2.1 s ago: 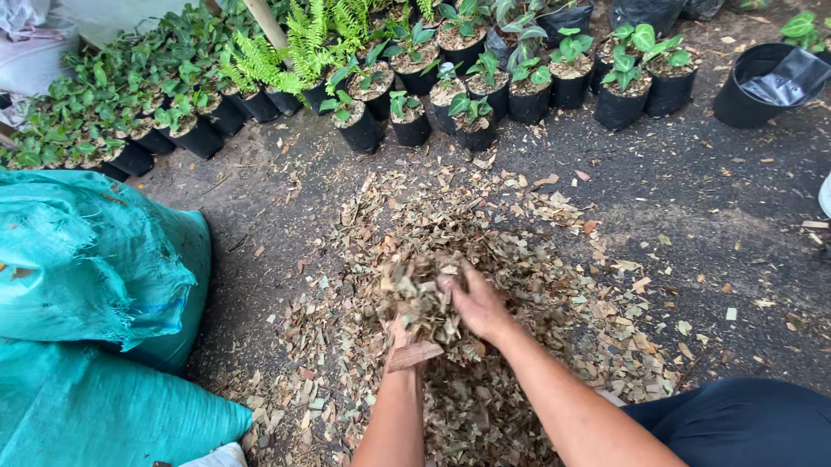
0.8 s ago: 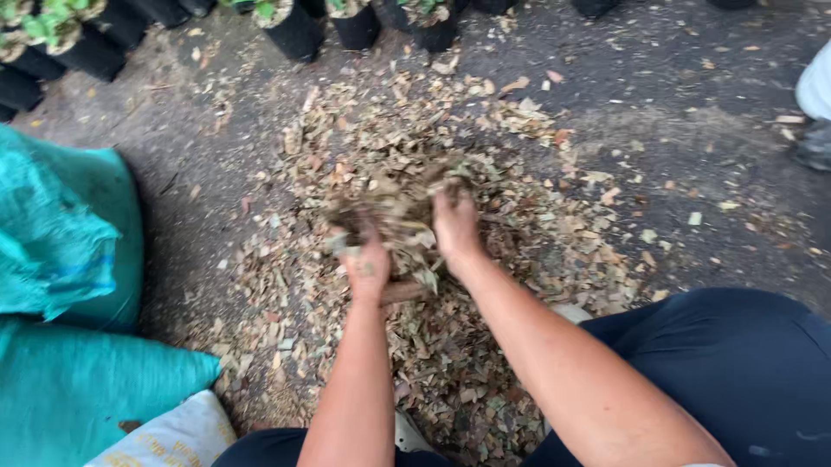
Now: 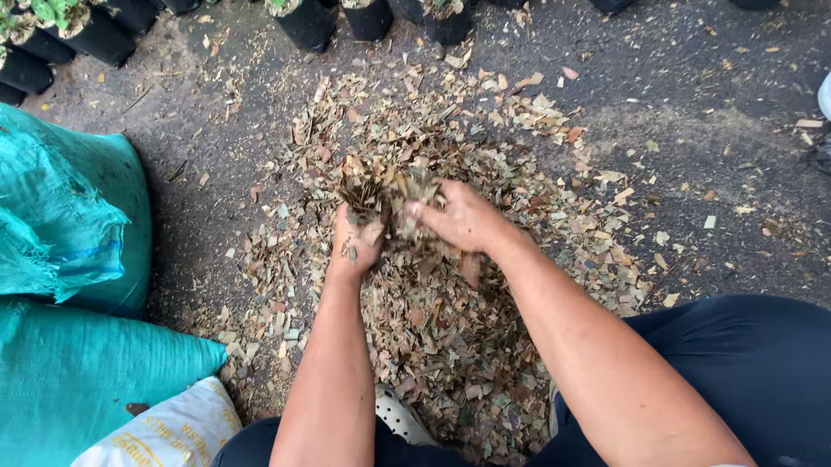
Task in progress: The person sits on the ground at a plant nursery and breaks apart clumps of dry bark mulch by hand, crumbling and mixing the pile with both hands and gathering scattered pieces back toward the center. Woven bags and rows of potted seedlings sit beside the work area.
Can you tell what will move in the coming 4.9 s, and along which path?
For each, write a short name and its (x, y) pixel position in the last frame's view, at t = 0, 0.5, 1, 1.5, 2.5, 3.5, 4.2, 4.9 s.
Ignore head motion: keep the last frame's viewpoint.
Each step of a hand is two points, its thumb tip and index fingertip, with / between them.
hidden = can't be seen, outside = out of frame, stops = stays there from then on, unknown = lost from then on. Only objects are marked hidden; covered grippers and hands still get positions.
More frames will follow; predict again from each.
pile of dry bark and leaf mulch: (422, 240) (424, 242) (432, 236) (421, 217) (433, 217) (429, 236) (418, 230) (410, 222)
left hand: (389, 208)/(389, 212) (384, 209)/(389, 208) (399, 212)/(386, 200) (321, 236)/(304, 261) (374, 235)/(366, 244) (373, 289)/(396, 303) (338, 284)/(343, 305) (316, 228)/(330, 226)
right hand: (413, 207)/(427, 202) (393, 195)/(407, 150) (468, 171)/(456, 186) (504, 161)/(534, 167) (504, 210)/(533, 218) (498, 259)/(511, 260) (509, 213)/(526, 213) (449, 191)/(451, 199)

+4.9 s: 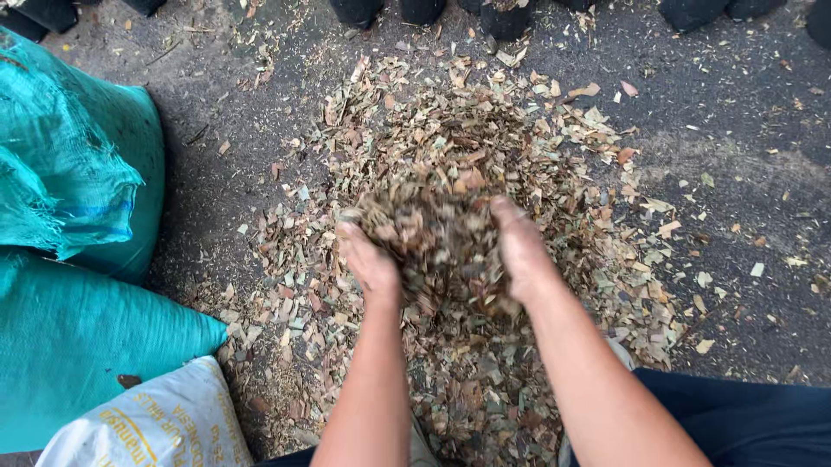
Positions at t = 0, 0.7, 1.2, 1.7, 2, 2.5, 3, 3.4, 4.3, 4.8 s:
pile of dry bark and leaf mulch: (448, 233) (455, 210) (462, 216) (455, 230) (453, 224) (452, 224) (437, 219) (441, 233) (441, 207) (448, 187)
left hand: (347, 226)/(358, 223) (394, 212)/(387, 212) (402, 204)/(398, 196) (410, 202)/(406, 224) (414, 198)/(408, 207) (417, 190)/(423, 190) (380, 202)/(390, 204) (398, 190)/(409, 204) (321, 192)/(315, 208) (388, 135)/(380, 161)
right hand: (499, 208)/(495, 214) (495, 210)/(508, 206) (438, 204)/(422, 176) (424, 201)/(450, 179) (441, 194)/(431, 197) (434, 186)/(455, 156) (445, 204)/(474, 192) (435, 212)/(455, 199) (549, 129)/(560, 145) (455, 106)/(450, 118)

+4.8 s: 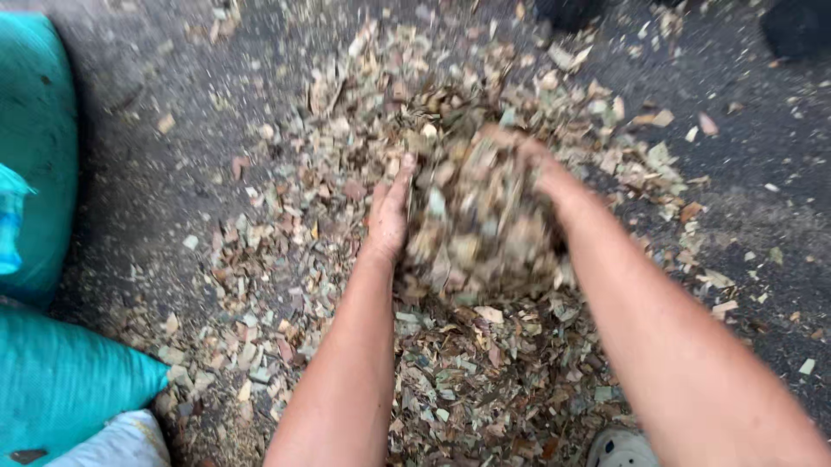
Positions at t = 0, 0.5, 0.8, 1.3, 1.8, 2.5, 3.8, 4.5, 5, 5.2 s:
pile of dry bark and leaf mulch: (474, 240) (481, 306) (474, 345) (483, 374) (491, 379) (501, 352) (401, 184) (442, 225) (431, 231) (464, 254)
left hand: (404, 166)/(383, 182) (452, 261)/(436, 281) (406, 279)/(415, 292) (445, 297)/(451, 314) (454, 332)/(460, 318) (403, 302)/(381, 285) (327, 265)/(278, 264) (319, 277)/(292, 270) (375, 187)/(385, 181) (353, 190)/(358, 186)
right hand: (500, 138)/(486, 146) (519, 301)/(510, 243) (555, 335)/(536, 267) (489, 380)/(507, 334) (499, 374)/(504, 351) (603, 306)/(590, 283) (309, 110)/(334, 67) (507, 89)/(515, 95) (427, 185)/(445, 155) (568, 185)/(542, 192)

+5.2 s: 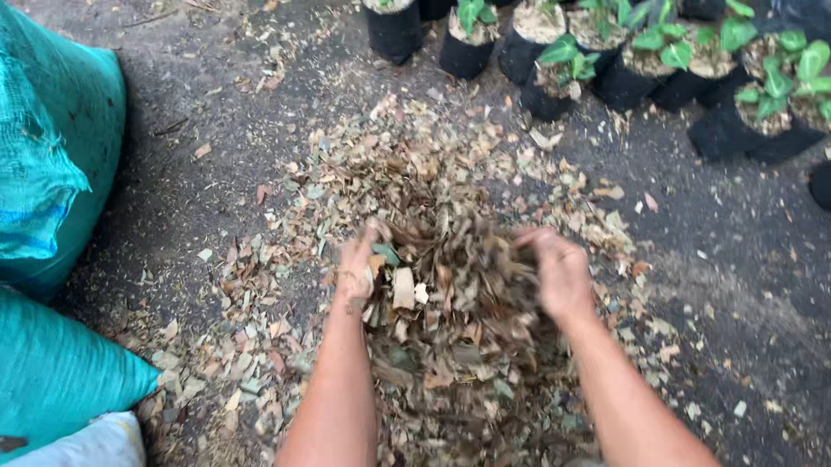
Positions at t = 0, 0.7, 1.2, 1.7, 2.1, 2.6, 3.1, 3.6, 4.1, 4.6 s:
pile of dry bark and leaf mulch: (454, 285) (457, 280) (484, 327) (477, 365) (486, 382) (469, 362) (487, 363) (484, 350) (431, 303) (422, 261)
left hand: (367, 225)/(368, 223) (414, 245)/(414, 234) (419, 275)/(410, 263) (416, 298)/(418, 296) (460, 327)/(467, 316) (419, 299)/(440, 299) (455, 303)/(452, 290) (472, 321)/(466, 298) (240, 320)/(205, 313) (305, 241)/(280, 227)
right hand: (539, 236)/(520, 241) (496, 237)/(495, 233) (470, 311)/(465, 257) (489, 319)/(492, 282) (497, 306)/(481, 310) (466, 349)/(462, 341) (505, 313)/(502, 269) (511, 301)/(521, 288) (561, 315)/(581, 313) (531, 192)/(556, 197)

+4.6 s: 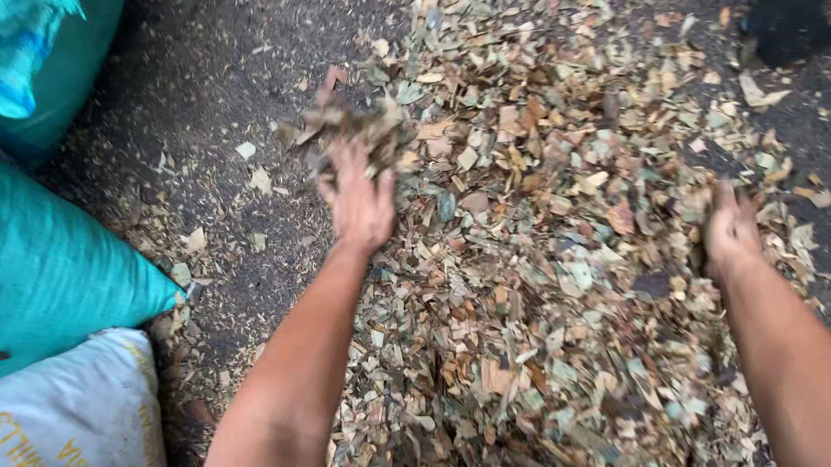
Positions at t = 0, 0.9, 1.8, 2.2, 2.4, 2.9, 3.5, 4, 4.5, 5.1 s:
pile of dry bark and leaf mulch: (532, 233) (599, 300) (675, 449) outside outside outside outside outside outside outside
left hand: (384, 170)/(349, 138) (520, 233)/(478, 197) (593, 348)/(550, 334) outside/(632, 450) outside (734, 450)/(676, 399) (708, 458)/(706, 409) (737, 459)/(647, 401) outside outside
right hand: (723, 177)/(741, 188) (782, 323)/(776, 318) outside/(775, 420) outside outside/(774, 451) outside (756, 457)/(698, 402) (705, 465)/(695, 431) outside outside/(820, 440)

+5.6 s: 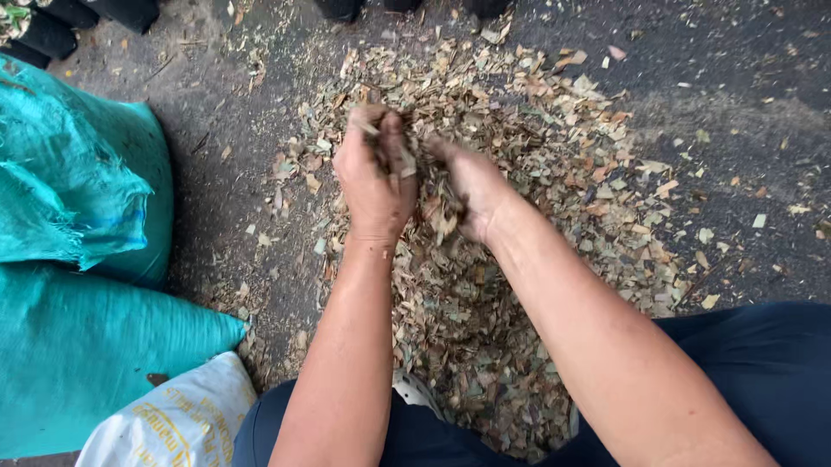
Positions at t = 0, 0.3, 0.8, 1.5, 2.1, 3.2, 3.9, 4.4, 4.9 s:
pile of dry bark and leaf mulch: (461, 201) (453, 215) (433, 171) (429, 140) (430, 152) (471, 211) (457, 206) (462, 225) (462, 215)
left hand: (388, 121)/(386, 117) (339, 229)/(350, 242) (308, 154)/(289, 168) (344, 122)/(356, 128) (407, 98)/(406, 104) (426, 167)/(426, 165) (414, 170)/(429, 183) (432, 197)/(432, 154) (416, 187)/(410, 175)
right hand: (437, 136)/(423, 151) (533, 164)/(561, 161) (545, 128)/(584, 117) (489, 88)/(491, 104) (422, 105)/(427, 101) (442, 143)/(438, 135) (458, 197)/(440, 170) (430, 183)/(430, 164) (452, 183)/(478, 156)

